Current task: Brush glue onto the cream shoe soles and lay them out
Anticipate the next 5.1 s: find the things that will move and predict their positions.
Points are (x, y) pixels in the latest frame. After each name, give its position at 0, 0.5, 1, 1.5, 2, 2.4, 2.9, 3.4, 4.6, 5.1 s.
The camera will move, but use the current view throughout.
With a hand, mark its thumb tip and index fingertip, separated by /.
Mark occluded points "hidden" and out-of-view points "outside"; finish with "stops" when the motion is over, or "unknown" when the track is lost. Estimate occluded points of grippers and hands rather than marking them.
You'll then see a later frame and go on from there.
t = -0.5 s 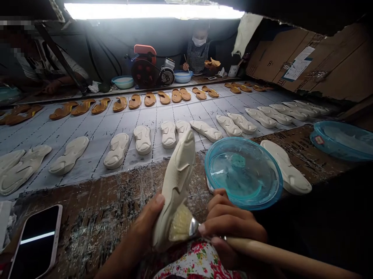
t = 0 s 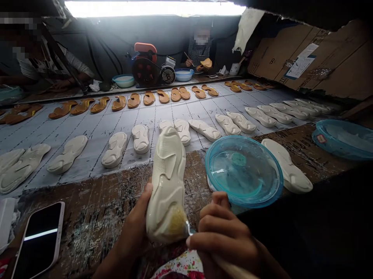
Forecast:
wooden-handled glue brush: (216, 258) (288, 181) (288, 185) (293, 213) (269, 232) (233, 237) (275, 222) (323, 199) (272, 205) (292, 182)
cream shoe sole: (167, 184) (153, 160) (179, 203) (193, 202) (204, 176) (184, 177) (185, 190) (199, 190) hidden (98, 149)
left hand: (158, 182)/(171, 177) (151, 182)/(158, 169) (174, 184)/(190, 187) (191, 186)/(202, 191) (204, 182)/(204, 172) (174, 167)/(192, 165) (187, 168)/(201, 163) (191, 165)/(216, 169) unknown
right hand: (200, 243)/(194, 252) (244, 175)/(243, 183) (241, 177)/(236, 178) (245, 193)/(238, 194) (240, 223)/(231, 221) (224, 236)/(216, 233) (267, 217)/(257, 228) (285, 194)/(270, 194) (256, 201)/(247, 203) (263, 174)/(259, 177)

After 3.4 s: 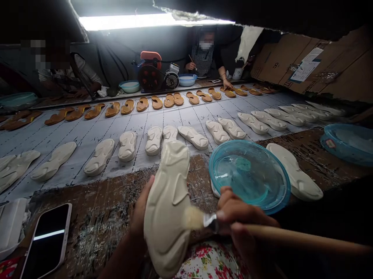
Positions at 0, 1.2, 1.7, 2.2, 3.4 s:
wooden-handled glue brush: (268, 233) (234, 229) (270, 199) (261, 170) (292, 198)
cream shoe sole: (168, 205) hidden (82, 157) stops
cream shoe sole: (127, 145) (127, 145) (127, 145) (143, 144) hidden
right hand: (232, 223)/(220, 220) (217, 224)/(210, 224) (241, 188)/(238, 192) (242, 171)/(248, 183) (270, 185)/(262, 184)

